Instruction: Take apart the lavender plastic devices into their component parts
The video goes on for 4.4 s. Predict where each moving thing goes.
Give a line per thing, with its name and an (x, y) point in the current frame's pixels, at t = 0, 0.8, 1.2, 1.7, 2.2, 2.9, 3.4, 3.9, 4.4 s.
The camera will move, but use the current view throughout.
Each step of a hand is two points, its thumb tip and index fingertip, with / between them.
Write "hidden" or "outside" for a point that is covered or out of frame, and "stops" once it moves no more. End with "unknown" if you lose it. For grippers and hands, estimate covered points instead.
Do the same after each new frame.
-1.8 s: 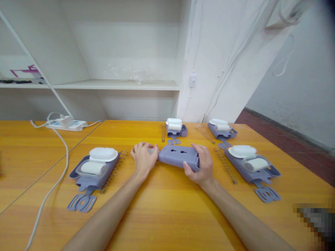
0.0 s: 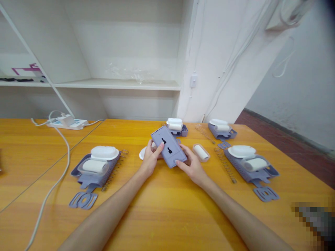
lavender housing with keyhole slots: (167, 144) (165, 145) (164, 145) (153, 140) (153, 144) (149, 143) (171, 157) (174, 162) (174, 162)
lavender end cap: (178, 160) (178, 159) (179, 161) (193, 158) (198, 152) (199, 149) (188, 149) (179, 151) (178, 154)
lavender slotted plate: hidden hidden hidden hidden (167, 154) (213, 116) (193, 118) (161, 183) (144, 185)
long metal coil spring: hidden hidden hidden (177, 151) (184, 144) (204, 132) (197, 130) (166, 169) (157, 167)
left hand: (165, 144)/(161, 138) (166, 144)/(155, 134) (165, 144)/(156, 134) (152, 138)/(142, 133) (148, 140)/(136, 133) (146, 139)/(134, 133) (170, 150)/(165, 139) (175, 158)/(176, 146) (170, 161)/(174, 155)
right hand: (176, 160)/(177, 145) (176, 161)/(177, 144) (176, 158)/(176, 144) (196, 151)/(194, 147) (203, 151)/(207, 145) (201, 152)/(209, 144) (186, 157)/(197, 148) (183, 160)/(186, 151) (181, 159)/(179, 147)

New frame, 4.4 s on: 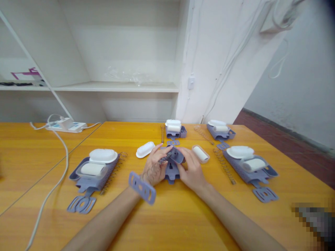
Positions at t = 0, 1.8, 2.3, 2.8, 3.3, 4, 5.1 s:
lavender housing with keyhole slots: (172, 167) (172, 167) (172, 167) (172, 161) (178, 164) (134, 119) (129, 131)
lavender end cap: (176, 155) hidden (189, 155) stops
lavender slotted plate: (142, 188) hidden (181, 166) (187, 175) stops
long metal coil spring: (155, 169) hidden (156, 145) (172, 158) stops
left hand: (169, 163)/(172, 157) (165, 158)/(169, 153) (157, 150)/(154, 145) (178, 179)/(179, 162) (173, 165)/(182, 159) (130, 116)/(132, 114) (131, 135)/(131, 131)

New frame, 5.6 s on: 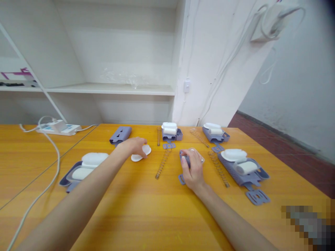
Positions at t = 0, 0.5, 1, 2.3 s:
white oval lid: (141, 153) (134, 128) (125, 130) (134, 125)
left hand: (146, 156)/(146, 144) (132, 133)/(135, 125) (120, 132)/(124, 125) (130, 127)/(135, 125)

